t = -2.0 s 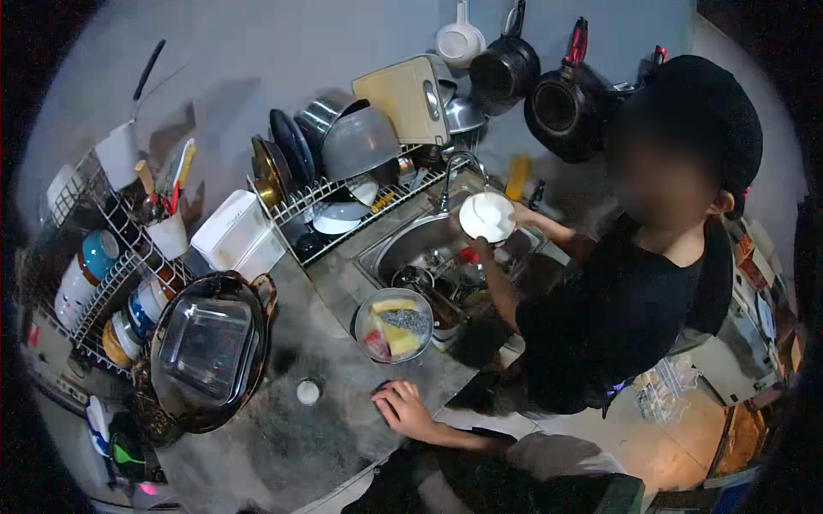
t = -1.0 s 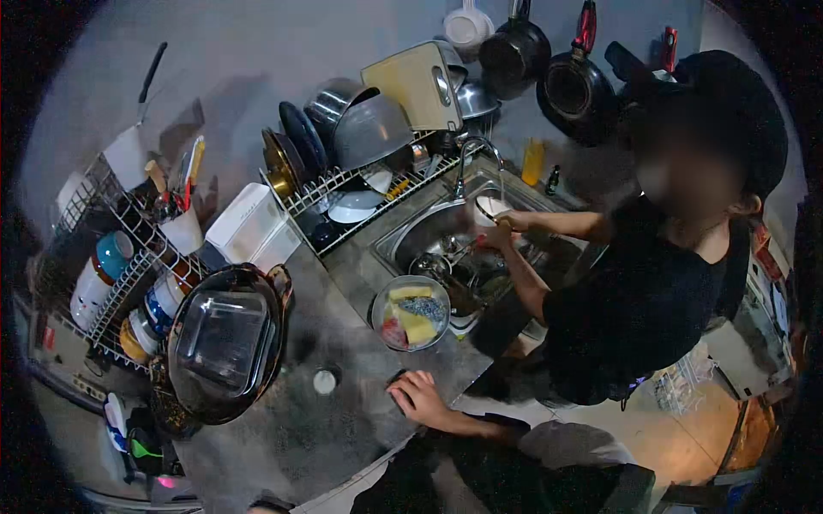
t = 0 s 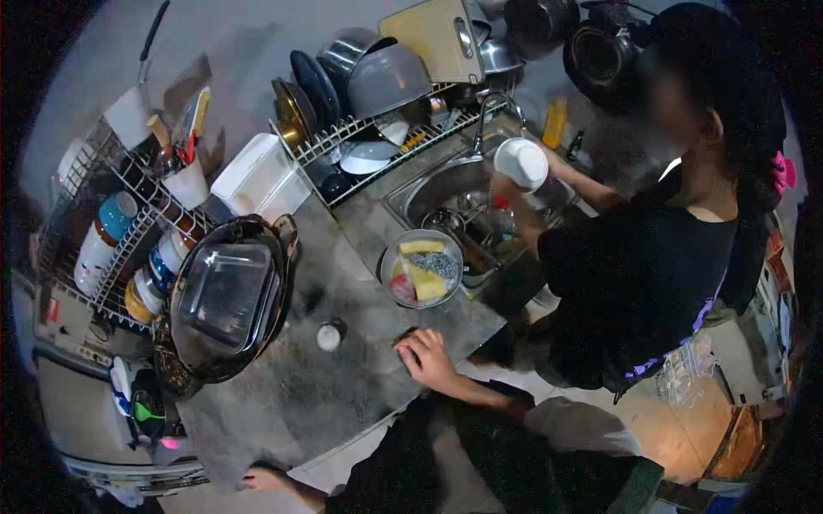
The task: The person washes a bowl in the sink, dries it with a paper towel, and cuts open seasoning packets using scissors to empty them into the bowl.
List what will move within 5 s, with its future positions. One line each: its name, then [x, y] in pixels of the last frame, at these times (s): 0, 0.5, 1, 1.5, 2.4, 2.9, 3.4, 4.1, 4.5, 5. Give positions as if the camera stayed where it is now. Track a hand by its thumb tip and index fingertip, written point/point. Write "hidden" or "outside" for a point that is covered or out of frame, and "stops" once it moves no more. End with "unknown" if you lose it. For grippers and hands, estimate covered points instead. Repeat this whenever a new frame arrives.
left hand: [249, 472]/[245, 475] [255, 469]/[251, 474] [251, 469]/[250, 473] [247, 467]/[244, 472] [250, 475]/[243, 480] [279, 372]/[283, 364] [293, 384]/[309, 382] [407, 348]/[412, 307] [419, 344]/[422, 313] [421, 349]/[418, 321]
right hand: [404, 349]/[402, 346] [403, 350]/[402, 347] [404, 350]/[403, 347] [404, 350]/[402, 348] [404, 350]/[402, 347] [403, 350]/[401, 349] [402, 350]/[401, 348] [422, 295]/[409, 290] [429, 293]/[419, 290] [420, 297]/[413, 300]

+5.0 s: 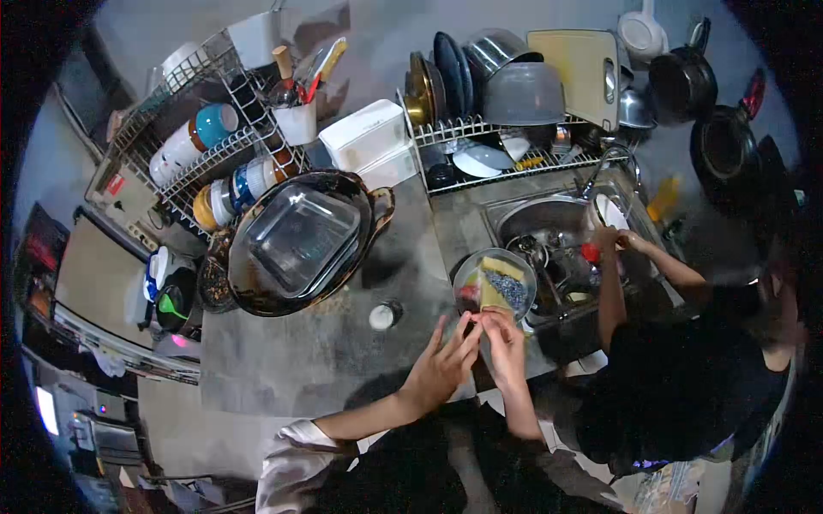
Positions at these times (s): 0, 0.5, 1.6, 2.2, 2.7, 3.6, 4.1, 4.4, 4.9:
white bowl with gold rim: [611, 217] [611, 217] [611, 217] [611, 217] [611, 217] [555, 295] [463, 310] [427, 365] [440, 340]
left hand: [466, 367]/[475, 341] [460, 373]/[468, 350] [515, 335]/[526, 305] [382, 266]/[426, 245] [440, 314]/[458, 293] [542, 267]/[540, 265] [418, 306]/[425, 316] [345, 411]/[342, 397] [385, 353]/[389, 346]
right hand: [487, 320]/[479, 320] [480, 328]/[469, 334] [520, 312]/[513, 306] [429, 343]/[429, 318] [476, 325]/[485, 312] [553, 339]/[565, 325] [509, 367]/[506, 329] [462, 392]/[457, 341] [493, 392]/[506, 319]

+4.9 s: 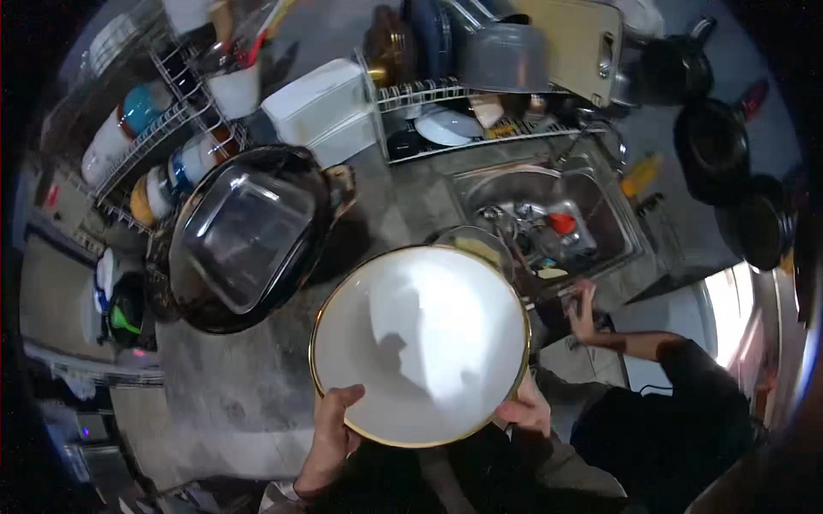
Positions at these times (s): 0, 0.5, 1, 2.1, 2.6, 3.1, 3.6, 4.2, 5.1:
white bowl with gold rim: [419, 346] [535, 416] [463, 389] [526, 337] [545, 351] [592, 273] [631, 240] [625, 238] [613, 221]
left hand: [367, 389]/[367, 372] [415, 391]/[416, 380] [367, 414]/[376, 395] [433, 397]/[427, 373] [472, 432]/[446, 415] [527, 311]/[521, 307] [619, 213]/[609, 221] [596, 177]/[595, 181] [531, 163]/[527, 162]
right hand: [497, 418]/[502, 328] [578, 384]/[585, 347] [727, 397]/[769, 288] [633, 195]/[626, 186] [589, 166]/[586, 163] [578, 200]/[574, 198] [659, 247]/[647, 240] [635, 257]/[629, 253] [626, 237]/[626, 231]

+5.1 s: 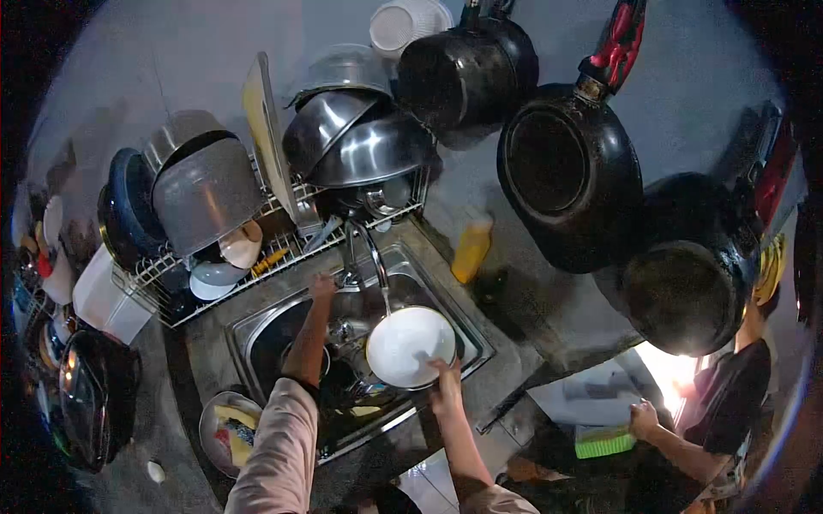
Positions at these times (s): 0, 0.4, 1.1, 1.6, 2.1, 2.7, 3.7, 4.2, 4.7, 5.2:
white bowl with gold rim: [410, 347] [407, 345] [377, 356] [306, 387] [166, 505] hidden hidden hidden hidden hidden
left hand: [334, 277]/[332, 276] [371, 316]/[359, 293] [376, 365]/[375, 359] [289, 381]/[277, 342] unknown
right hand: [430, 365]/[442, 348] [424, 361]/[440, 339] [389, 380]/[412, 348] [333, 410]/[340, 371] [191, 481]/[192, 452] outside unknown

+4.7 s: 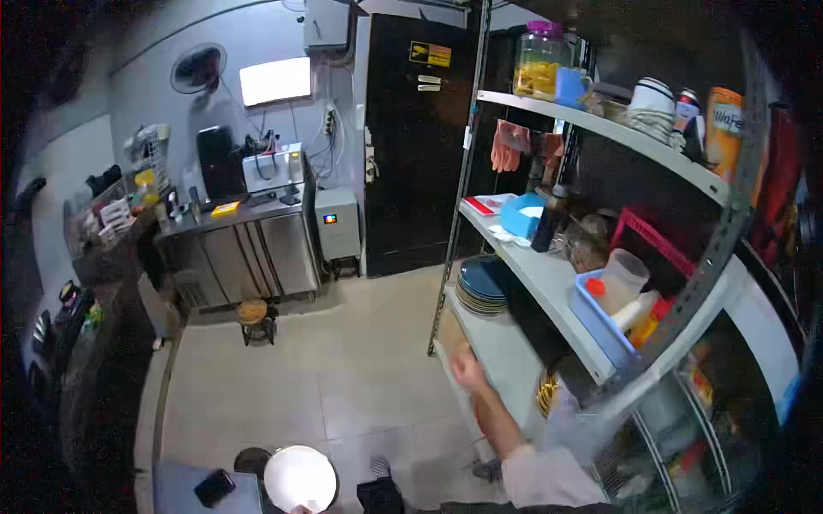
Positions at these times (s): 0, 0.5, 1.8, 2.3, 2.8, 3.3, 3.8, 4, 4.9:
white bowl with gold rim: [300, 479] [320, 311] [434, 217] [443, 225] [439, 230] [418, 222] [381, 219] [338, 230] [220, 258]
white paper towel: [531, 212] [525, 210] [449, 199] [425, 228] [451, 195] [538, 168] [378, 230] [332, 243] [205, 253]
left hand: outside/[300, 506] [305, 323]/[302, 321] [423, 212]/[429, 218] [423, 217]/[430, 222] [421, 221]/[430, 227] [397, 218]/[403, 225] [362, 224]/[357, 222] [322, 238]/[314, 238] [212, 250]/[206, 246]
right hand: [459, 367]/[458, 367] [534, 206]/[537, 203] [439, 203]/[439, 193] [429, 223]/[431, 221] [459, 196]/[461, 189] [527, 168]/[537, 162] [379, 236]/[374, 224] [332, 244]/[324, 237] [226, 241]/[223, 254]

